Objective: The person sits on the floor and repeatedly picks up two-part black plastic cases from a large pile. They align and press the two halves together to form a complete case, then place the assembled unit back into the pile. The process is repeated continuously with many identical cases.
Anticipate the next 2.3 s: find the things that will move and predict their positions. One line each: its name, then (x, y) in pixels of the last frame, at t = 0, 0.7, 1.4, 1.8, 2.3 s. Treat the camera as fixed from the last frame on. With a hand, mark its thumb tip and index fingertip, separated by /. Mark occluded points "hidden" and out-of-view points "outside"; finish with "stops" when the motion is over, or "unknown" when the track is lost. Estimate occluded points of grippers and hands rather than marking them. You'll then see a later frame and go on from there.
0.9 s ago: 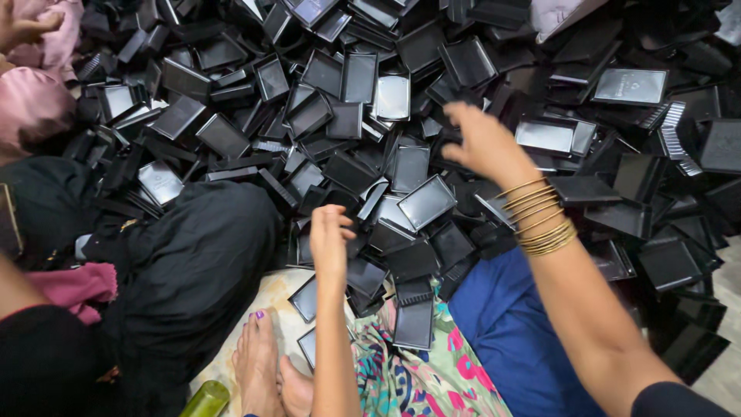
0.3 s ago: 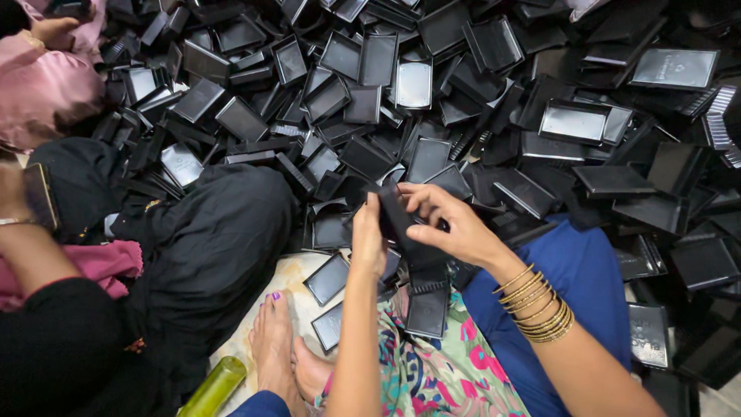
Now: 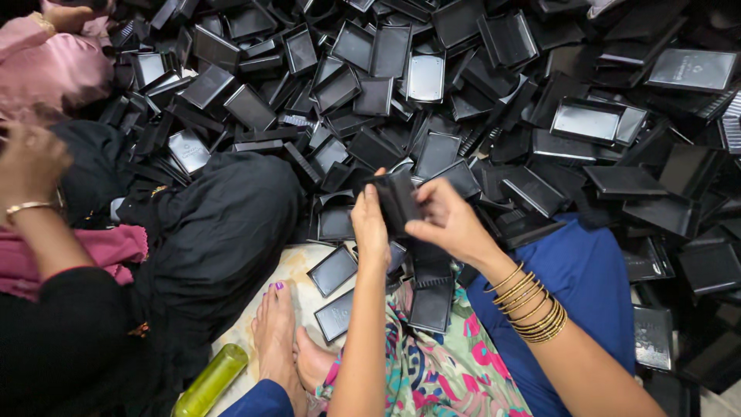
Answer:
left hand: (369, 184)/(385, 171) (363, 185)/(367, 157) (365, 188)/(371, 165) (389, 207)/(377, 162) (366, 186)/(366, 172)
right hand: (409, 227)/(420, 200) (412, 211)/(428, 164) (400, 222)/(410, 175) (399, 223)/(410, 176) (396, 229)/(407, 177)

